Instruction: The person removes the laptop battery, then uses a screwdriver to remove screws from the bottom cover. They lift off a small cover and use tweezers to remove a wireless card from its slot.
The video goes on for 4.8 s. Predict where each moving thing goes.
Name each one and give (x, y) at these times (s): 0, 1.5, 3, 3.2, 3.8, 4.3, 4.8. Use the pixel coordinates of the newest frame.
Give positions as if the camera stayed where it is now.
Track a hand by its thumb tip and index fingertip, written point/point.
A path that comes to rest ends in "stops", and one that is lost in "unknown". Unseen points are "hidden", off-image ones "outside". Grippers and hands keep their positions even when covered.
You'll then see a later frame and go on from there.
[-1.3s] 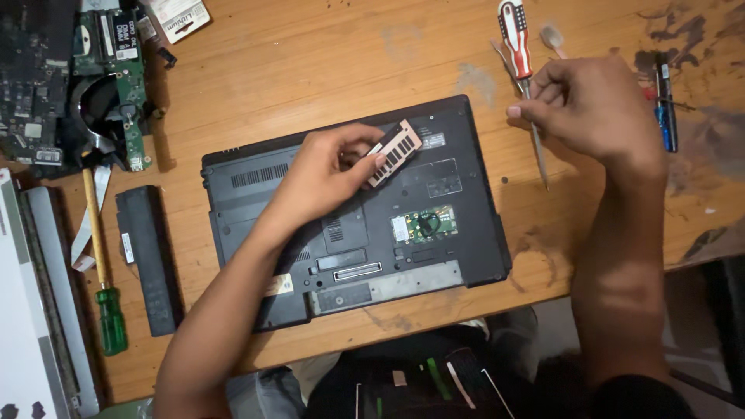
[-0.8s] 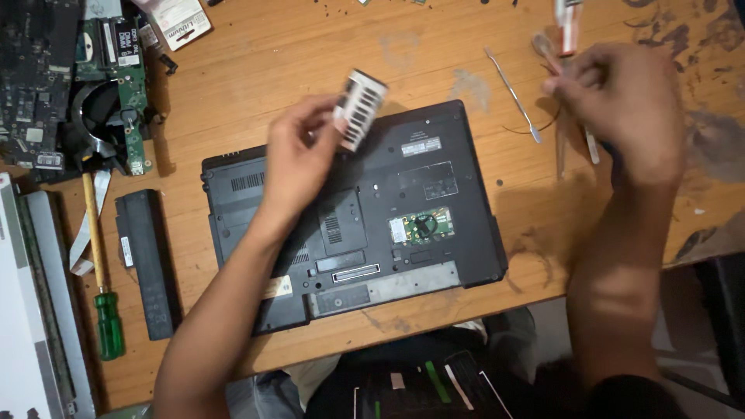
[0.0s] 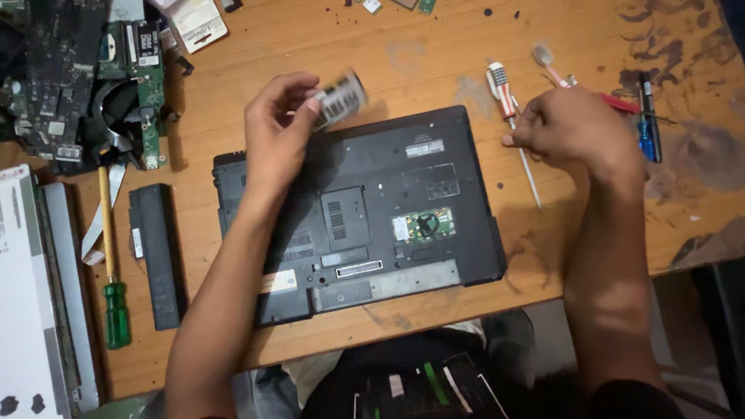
small cover with barcode label: (336, 102) (324, 103) stops
metal tweezers: (587, 140) (587, 140) (584, 144) (587, 138) (566, 119) (557, 80) (523, 87)
pink and white toothbrush: (568, 85) (573, 92) (565, 100) (565, 94) (550, 103) stops
left hand: (313, 101)/(311, 82) (328, 126)/(318, 112) (333, 133)/(322, 117) (332, 131)/(321, 117) (270, 86)/(265, 76) (272, 84)/(266, 75) (275, 84)/(271, 79)
right hand: (505, 138)/(531, 144) (580, 105)/(600, 106) (577, 130)/(589, 126) (582, 131)/(594, 129) (570, 126)/(585, 127) (560, 83)/(570, 64) (537, 86)/(553, 75)

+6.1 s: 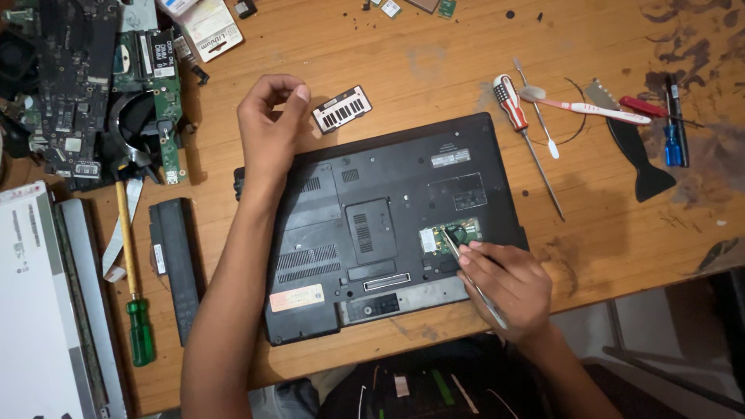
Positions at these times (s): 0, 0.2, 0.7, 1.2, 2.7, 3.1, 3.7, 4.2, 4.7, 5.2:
metal tweezers: (475, 279) (473, 279) (478, 273) (480, 286) (479, 277) (503, 267) (497, 269) (500, 268) (508, 258) (531, 245)
left hand: (304, 90)/(303, 91) (305, 90)/(303, 91) (305, 90)/(304, 92) (307, 91)/(305, 93) (310, 90)/(308, 92) (311, 90)/(310, 92) (320, 96)/(318, 100) (324, 99)/(321, 101) stops
right hand: (460, 269)/(463, 256) (458, 270)/(462, 257) (470, 271)/(474, 254) (465, 272)/(465, 261) (469, 272)/(469, 262) (488, 256)/(495, 240) (478, 254)/(484, 241) (484, 253)/(488, 242) (491, 243)/(499, 228) (514, 231)/(519, 215)

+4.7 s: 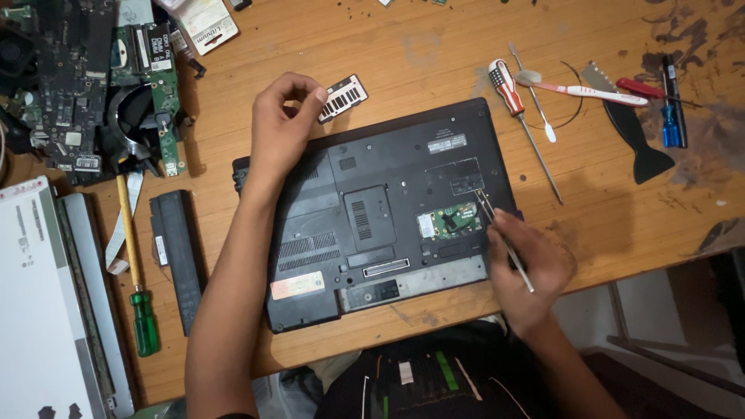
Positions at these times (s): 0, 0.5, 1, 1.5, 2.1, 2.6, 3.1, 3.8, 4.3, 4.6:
screwdriver with American flag handle: (524, 123) (524, 123) (524, 123) (524, 123) (524, 123) (529, 127) (630, 173) (525, 193) (465, 184) (479, 184)
metal tweezers: (505, 241) (528, 228) (508, 251) (562, 235) (609, 153) stops
left hand: (323, 92)/(321, 96) (325, 95)/(322, 97) (328, 96)/(324, 100) (330, 97)/(326, 102) (331, 101)/(327, 104) (335, 103)/(330, 105) (336, 104)/(329, 106) (337, 104)/(330, 105) (378, 146)/(381, 132) (457, 220)/(481, 180)
right hand: (491, 231)/(498, 216) (514, 219)/(519, 203) (489, 244)/(493, 231) (537, 220)/(542, 209) (582, 172)/(578, 158) (551, 146)/(554, 149) (547, 177)/(543, 181) (469, 203)/(465, 207) (456, 202)/(444, 206) (460, 201)/(446, 196)

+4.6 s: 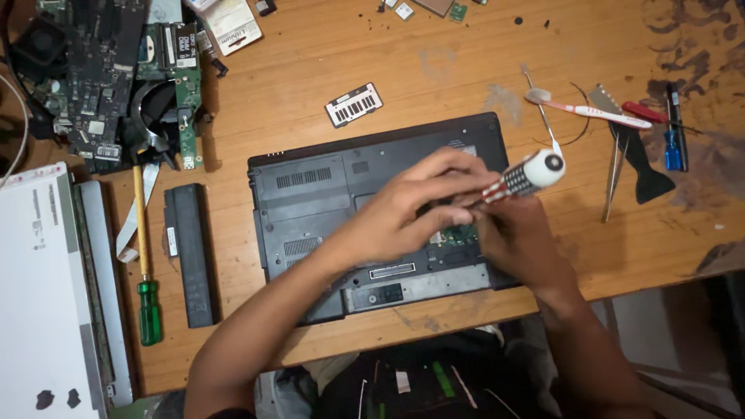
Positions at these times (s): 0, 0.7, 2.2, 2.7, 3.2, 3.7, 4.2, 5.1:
screwdriver with American flag handle: (495, 192) (477, 216) (479, 195) (498, 177) (502, 177) (526, 163) (505, 174) (520, 173)
left hand: (472, 226)/(496, 189) (466, 225)/(476, 212) (473, 222)/(471, 200) (475, 212)/(477, 192) (474, 213)/(458, 198) (433, 210)/(440, 204) (435, 210)/(439, 203) (468, 191)/(458, 176)
right hand: (472, 209)/(459, 204) (463, 228)/(472, 222) (459, 218)/(461, 200) (461, 213)/(457, 205) (468, 208)/(464, 204) (479, 196)/(468, 197) (468, 202)/(466, 215) (476, 200)/(464, 201)

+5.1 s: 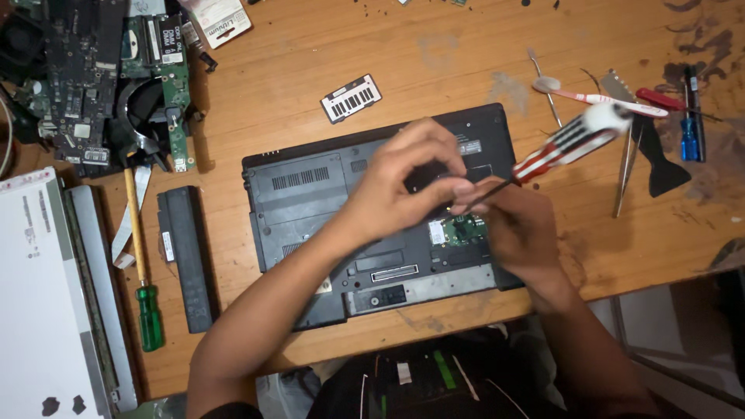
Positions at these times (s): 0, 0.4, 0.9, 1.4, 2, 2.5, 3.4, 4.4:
screwdriver with American flag handle: (524, 172) (585, 163) (684, 204) (739, 275) outside (566, 230) (488, 241) (471, 239)
left hand: (467, 193)/(457, 177) (452, 218)/(451, 201) (454, 190)/(452, 183) (546, 156)/(548, 159) (493, 133)/(500, 125) (392, 156)/(394, 146) (461, 249)/(484, 238) (468, 255)/(479, 228)
right hand: (477, 200)/(464, 201) (497, 188)/(487, 188) (579, 192)/(579, 190) (648, 241)/(651, 220) (635, 232)/(659, 203) (493, 231)/(489, 233) (470, 238)/(463, 228) (458, 254)/(459, 230)

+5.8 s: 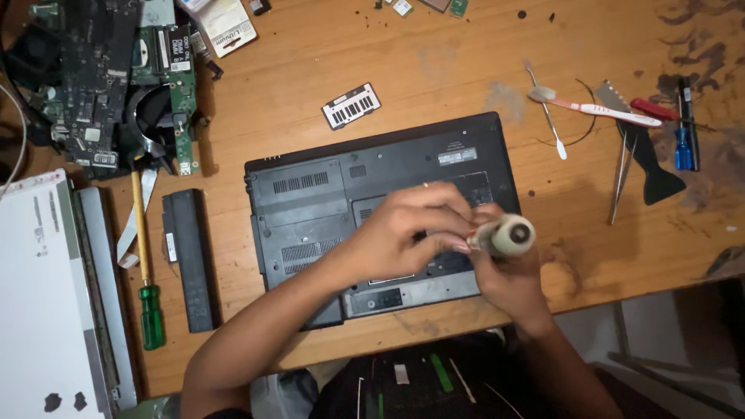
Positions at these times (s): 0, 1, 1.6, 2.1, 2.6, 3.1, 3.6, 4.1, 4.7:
screwdriver with American flag handle: (485, 237) (377, 138) (336, 108) (338, 101) (325, 99) (331, 100) (335, 101) (339, 106) (350, 119)
wireless card with white label: (435, 238) (435, 238) (435, 238) (435, 238) (435, 238) (435, 238) (436, 238) (457, 216) (461, 190)
left hand: (464, 249)/(469, 233) (408, 167)/(413, 164) (360, 123)/(367, 130) (358, 120)/(366, 125) (337, 107)/(349, 122) (344, 109)/(356, 126) (346, 111)/(358, 127) (346, 124)/(361, 129) (344, 151)/(344, 110)
right hand: (466, 240)/(470, 221) (483, 224)/(461, 218) (558, 195)/(569, 195) (560, 192)/(576, 188) (541, 222)/(548, 219) (436, 240)/(454, 241) (436, 232)/(451, 240) (455, 206)/(467, 209) (445, 141)/(442, 131)

